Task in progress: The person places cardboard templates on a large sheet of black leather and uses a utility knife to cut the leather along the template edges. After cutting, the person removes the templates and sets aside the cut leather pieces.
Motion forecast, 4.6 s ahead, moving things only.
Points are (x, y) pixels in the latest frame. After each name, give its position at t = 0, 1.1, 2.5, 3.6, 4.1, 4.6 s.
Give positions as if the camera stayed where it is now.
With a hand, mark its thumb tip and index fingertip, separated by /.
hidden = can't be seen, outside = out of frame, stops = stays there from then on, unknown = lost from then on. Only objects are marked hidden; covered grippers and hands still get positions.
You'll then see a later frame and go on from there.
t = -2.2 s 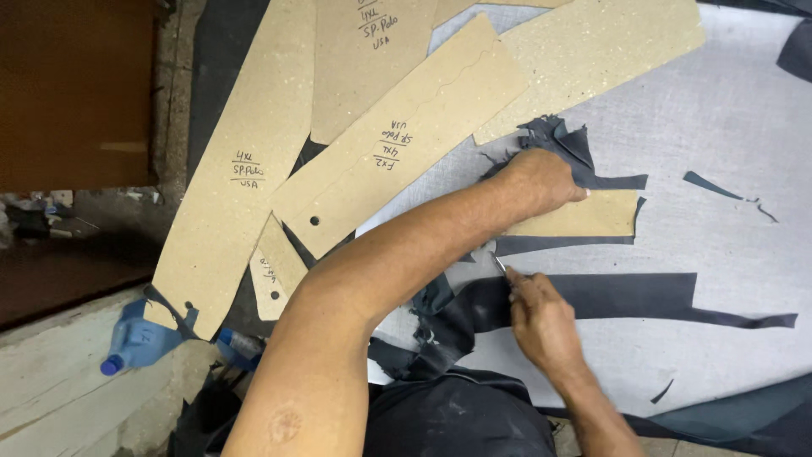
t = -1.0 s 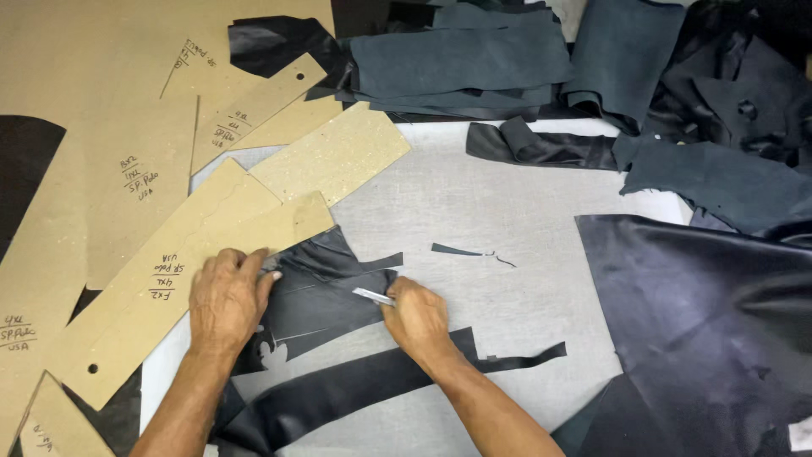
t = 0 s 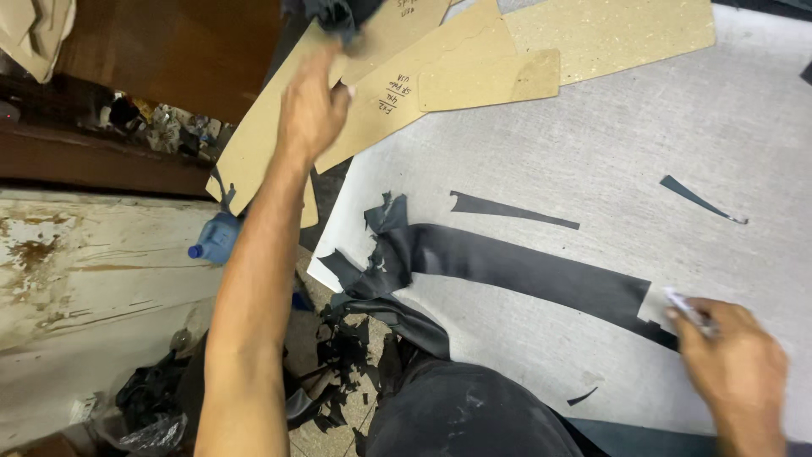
metal utility knife: (686, 310) hidden (754, 299) (723, 344) (589, 308) (605, 318)
long narrow cardboard template with hole: outside outside outside (512, 249) (547, 232) (555, 248)
ragged crumpled black leather scrap: (336, 15) outside stops
long black leather strip: (520, 270) (485, 252) (548, 222) (510, 256) stops
left hand: (345, 94)/(335, 65) (393, 194)/(383, 187) outside (494, 278)/(500, 232) (483, 275)/(482, 229) (432, 235)/(444, 209)

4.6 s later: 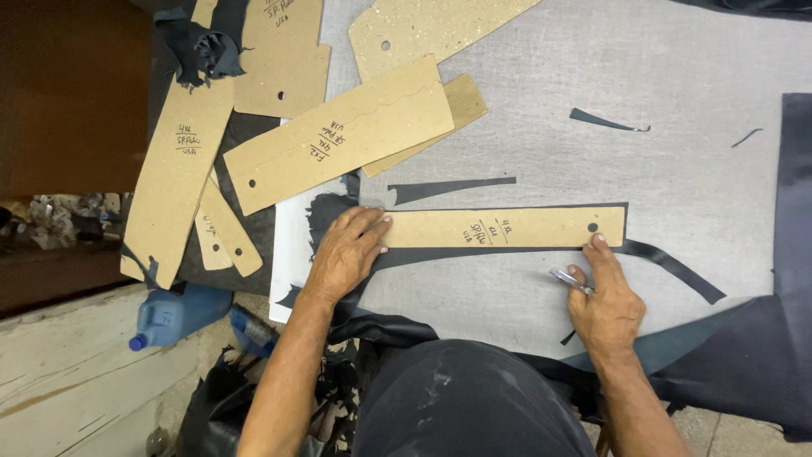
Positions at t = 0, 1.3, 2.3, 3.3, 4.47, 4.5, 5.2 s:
metal utility knife: (567, 279) (572, 265) (679, 235) (645, 283) (335, 182) (335, 175) (416, 203)
long narrow cardboard template with hole: (495, 228) (498, 216) (503, 213) (493, 225) (375, 225) (373, 223) (393, 214)
left hand: (385, 248)/(389, 220) (389, 237)/(402, 213) (599, 275)/(602, 225) (591, 263)/(607, 219) (411, 278)/(390, 224) (411, 278)/(391, 225) (406, 267)/(400, 223)
right hand: (574, 270)/(589, 250) (583, 251)/(592, 231) (672, 265)/(687, 241) (655, 308)/(655, 280) (351, 180)/(327, 182) (352, 176)/(328, 178) (455, 225)/(426, 199)

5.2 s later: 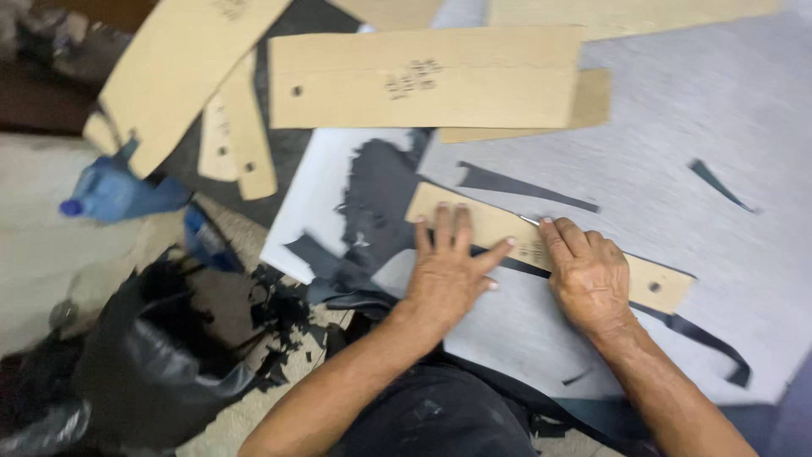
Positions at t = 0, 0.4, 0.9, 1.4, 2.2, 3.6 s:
metal utility knife: (532, 221) (755, 301) (449, 236) (473, 242) (639, 275) outside
long narrow cardboard template with hole: (546, 248) (580, 251) (579, 248) (584, 260) (593, 277) (603, 211)
long black leather strip: (520, 265) (520, 265) (520, 265) (520, 265) (520, 265) (745, 267)
left hand: (495, 288)/(510, 238) (501, 276)/(528, 239) (498, 214)/(511, 211) (469, 211)/(525, 225) (609, 357)/(640, 312) (681, 266)/(681, 255)
right hand: (567, 264)/(551, 224) (785, 341)/(777, 306) (487, 274)/(471, 241) (497, 274)/(484, 244) (673, 310)/(667, 282) outside

